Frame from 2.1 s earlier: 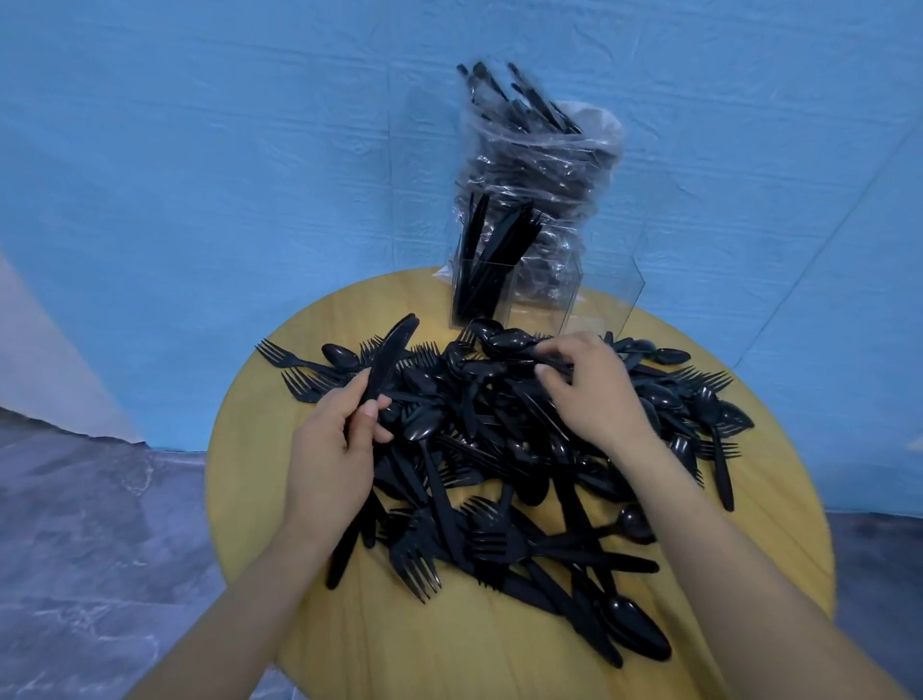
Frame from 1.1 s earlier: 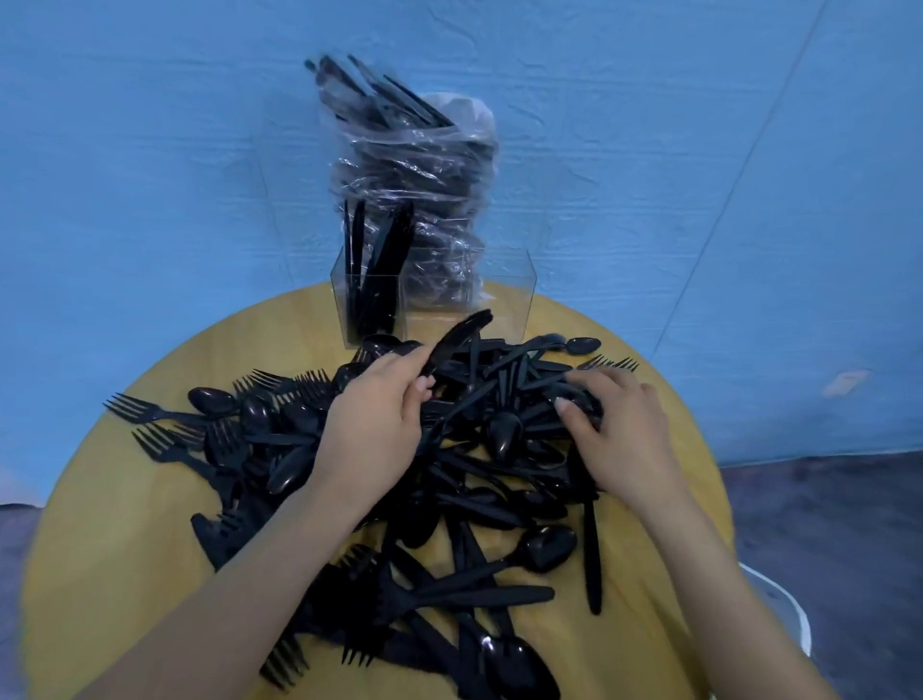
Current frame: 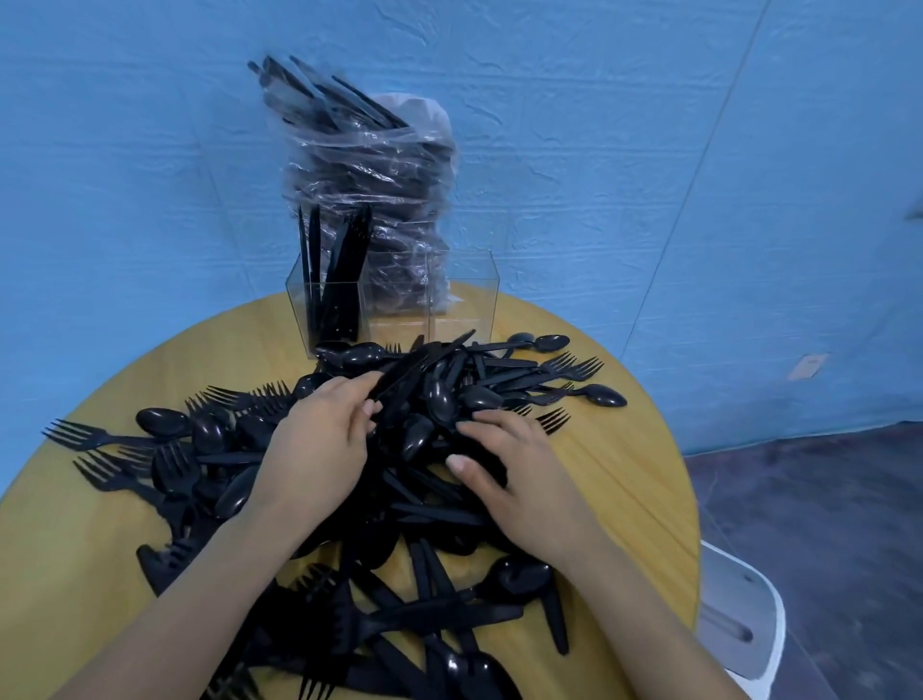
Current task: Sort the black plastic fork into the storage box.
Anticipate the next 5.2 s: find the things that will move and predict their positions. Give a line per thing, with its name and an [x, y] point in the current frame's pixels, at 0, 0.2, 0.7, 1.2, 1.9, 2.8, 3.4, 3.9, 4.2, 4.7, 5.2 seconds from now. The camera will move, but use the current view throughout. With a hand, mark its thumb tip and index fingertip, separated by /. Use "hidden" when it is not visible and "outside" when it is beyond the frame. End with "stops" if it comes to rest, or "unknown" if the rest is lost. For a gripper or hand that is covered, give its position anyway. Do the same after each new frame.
black plastic knife: [387, 382] [383, 379] [390, 332] [377, 242] [334, 269] hidden hidden hidden hidden hidden hidden
bunch of black plastic forks: hidden hidden hidden hidden hidden hidden hidden hidden hidden [250, 507] [244, 486]
few black plastic forks: hidden hidden hidden hidden hidden hidden hidden [407, 542] [418, 513] [442, 465] [478, 457]
left hand: [364, 393]/[383, 359] [362, 393]/[382, 360] [371, 341]/[403, 308] [323, 258]/[347, 245] [296, 300]/[310, 265] [204, 562]/[205, 500] [194, 689]/[237, 583] [212, 628]/[259, 573] [216, 581]/[244, 530] [252, 500]/[283, 465] [232, 453]/[283, 430]
right hand: [449, 452]/[454, 408] [439, 461]/[440, 422] [450, 332]/[440, 312] [407, 207]/[404, 214] [338, 250]/[349, 242] [382, 549]/[375, 515] [370, 598]/[369, 582] [405, 545]/[410, 558] [411, 516]/[414, 524] [375, 467]/[382, 486] [389, 479]/[386, 496]

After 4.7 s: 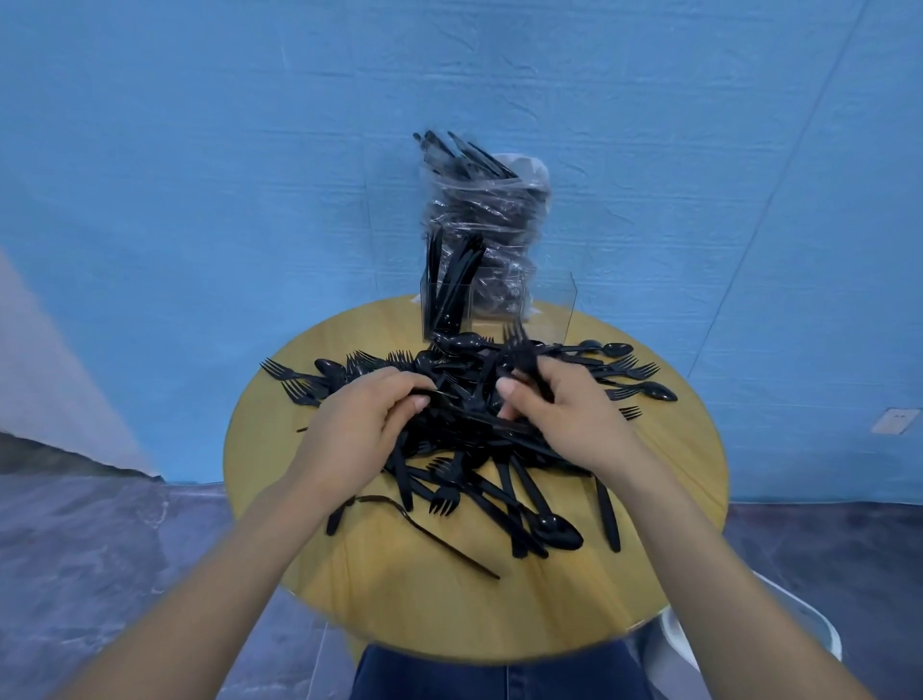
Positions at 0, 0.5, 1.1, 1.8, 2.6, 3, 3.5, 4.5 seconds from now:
bunch of black plastic forks: [418, 397] [408, 392] [450, 408] [443, 412] [465, 427] [471, 436] [472, 425] [498, 445]
few black plastic forks: [538, 382] [562, 379] [543, 387] [554, 394] [536, 373] [541, 373] hidden hidden
left hand: [422, 391]/[437, 377] [406, 368]/[432, 363] [444, 373]/[470, 370] [441, 360]/[460, 360] [473, 377]/[500, 390] [484, 410]/[506, 421] [479, 398]/[502, 381] [502, 423]/[523, 437]
right hand: [497, 378]/[498, 393] [503, 388]/[503, 394] [489, 398]/[493, 401] [532, 357]/[503, 366] [485, 359]/[487, 349] [480, 364]/[499, 368] [494, 392]/[483, 374] [594, 450]/[603, 434]

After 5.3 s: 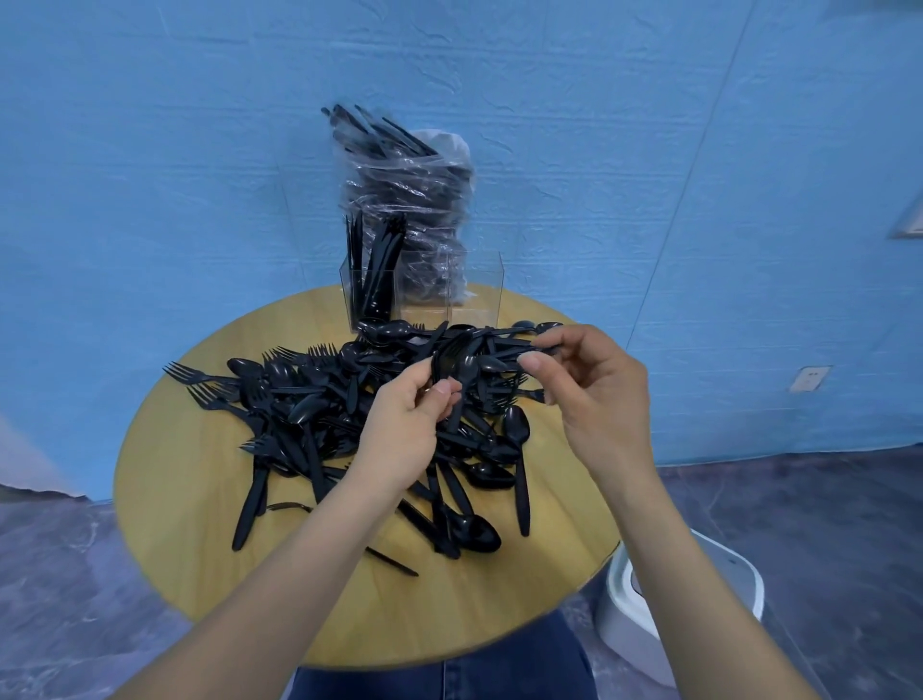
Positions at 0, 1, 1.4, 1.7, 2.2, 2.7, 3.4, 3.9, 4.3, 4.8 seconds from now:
bunch of black plastic forks: [440, 397] [437, 423] [438, 426] [430, 423] [422, 422] [411, 414] [422, 421] [419, 440] [412, 446] [407, 471]
black plastic fork: hidden [496, 389] [497, 389] [491, 385] [494, 391] [504, 372] [448, 391] hidden hidden hidden
left hand: [444, 378]/[466, 365] [437, 394]/[462, 392] [439, 398]/[462, 393] [429, 396]/[453, 389] [423, 396]/[444, 393] [407, 393]/[431, 387] [422, 387]/[451, 379] [421, 405]/[448, 389] [418, 406]/[446, 393] [423, 427]/[455, 439]
right hand: [516, 353]/[532, 345] [530, 385]/[532, 383] [502, 396]/[521, 391] [513, 386]/[520, 380] [509, 390]/[527, 386] [516, 347]/[515, 360] [451, 345]/[446, 345] [441, 368]/[446, 343] [435, 384]/[463, 395] [427, 400]/[419, 390]

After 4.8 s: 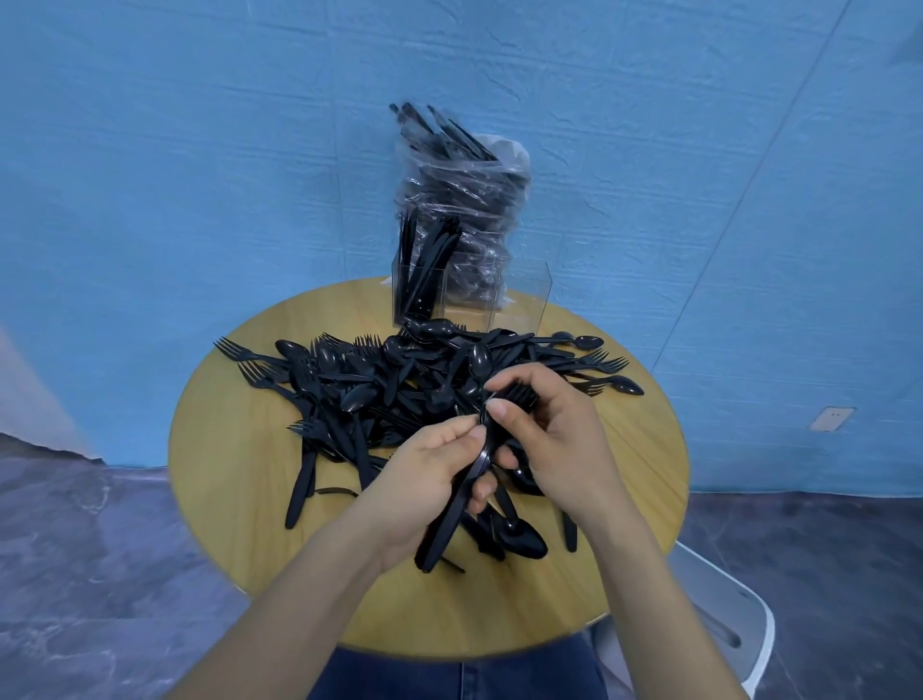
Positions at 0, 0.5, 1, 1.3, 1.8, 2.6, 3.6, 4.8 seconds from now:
bunch of black plastic forks: [469, 469] [363, 440] [265, 424] [270, 425] [271, 426] [301, 419] [346, 427] [373, 445]
pair of black plastic forks: hidden [433, 484] [444, 480] [437, 474] [432, 454] [351, 425] [413, 450] hidden
left hand: [488, 427]/[518, 442] [368, 421]/[393, 399] [265, 409]/[284, 394] [269, 412]/[290, 400] [271, 412]/[292, 405] [307, 407]/[304, 357] [353, 414]/[338, 357] [384, 438]/[385, 374]
right hand: [492, 401]/[487, 390] [437, 420]/[437, 396] [442, 471]/[423, 429] [430, 473]/[410, 437] [405, 454]/[397, 452] [320, 414]/[325, 405] [405, 378]/[375, 384] [373, 365]/[383, 347]

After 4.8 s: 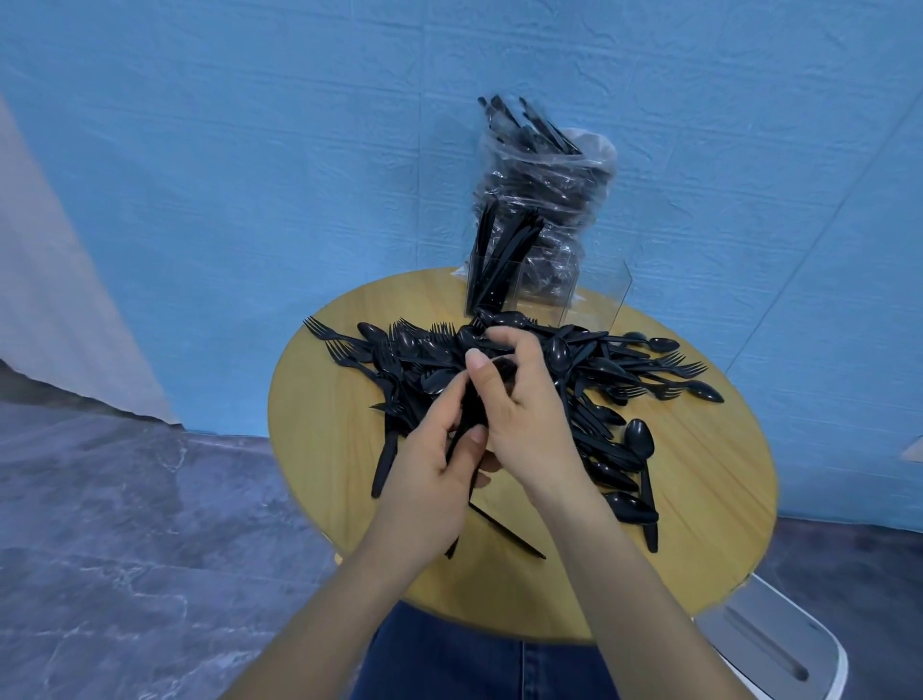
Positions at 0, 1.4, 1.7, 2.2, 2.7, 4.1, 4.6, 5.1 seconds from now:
bunch of black plastic forks: [469, 426] [354, 410] [355, 410] [358, 411] [358, 413] [440, 405] [462, 370] [544, 282]
black plastic fork: [487, 518] [436, 437] [429, 425] [423, 420] [452, 380] hidden hidden hidden
left hand: [479, 420]/[487, 358] [353, 405]/[366, 372] [354, 403]/[364, 368] [354, 404]/[360, 366] [356, 401]/[363, 365] [440, 398]/[426, 345] [462, 359]/[466, 307] [546, 282]/[564, 241]
right hand: [473, 348]/[479, 332] [424, 423]/[424, 413] [416, 420]/[419, 409] [400, 417]/[414, 407] [442, 366]/[443, 377] [447, 359]/[424, 373] [462, 331]/[439, 318] [549, 248]/[554, 243]

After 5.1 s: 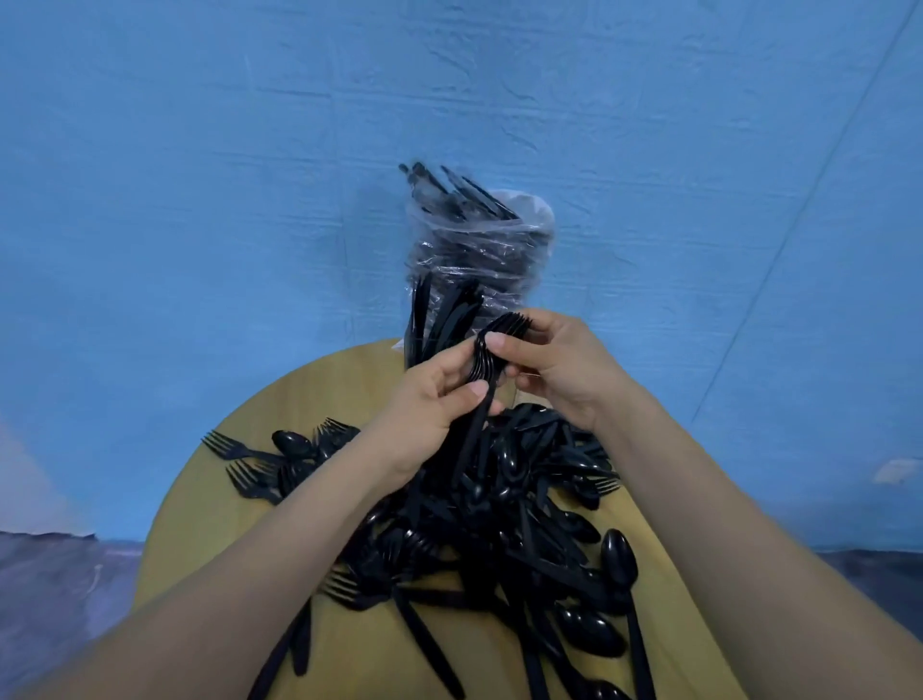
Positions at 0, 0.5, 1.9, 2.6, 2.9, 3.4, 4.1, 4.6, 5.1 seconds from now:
bunch of black plastic forks: [483, 382] [548, 302] [493, 361] stops
few black plastic forks: hidden hidden hidden [437, 599] [437, 599] [447, 582] [481, 500] [486, 502] [484, 516]
black plastic fork: hidden hidden hidden [308, 585] [315, 587] [321, 592] [319, 567] [345, 570] [368, 547]
left hand: [485, 383]/[501, 335] [469, 328]/[478, 315] [353, 543]/[356, 491] [320, 584]/[321, 535] [322, 586]/[328, 539] [330, 589]/[339, 538] [325, 581]/[303, 585] [331, 584]/[312, 623] [358, 572]/[368, 538]
right hand: [484, 342]/[490, 337] [570, 273]/[577, 273] [454, 516]/[443, 491] [469, 603]/[439, 553] [461, 581]/[447, 556] [463, 584]/[434, 542] [433, 511]/[432, 497] [444, 512]/[441, 509] [455, 504]/[481, 538]

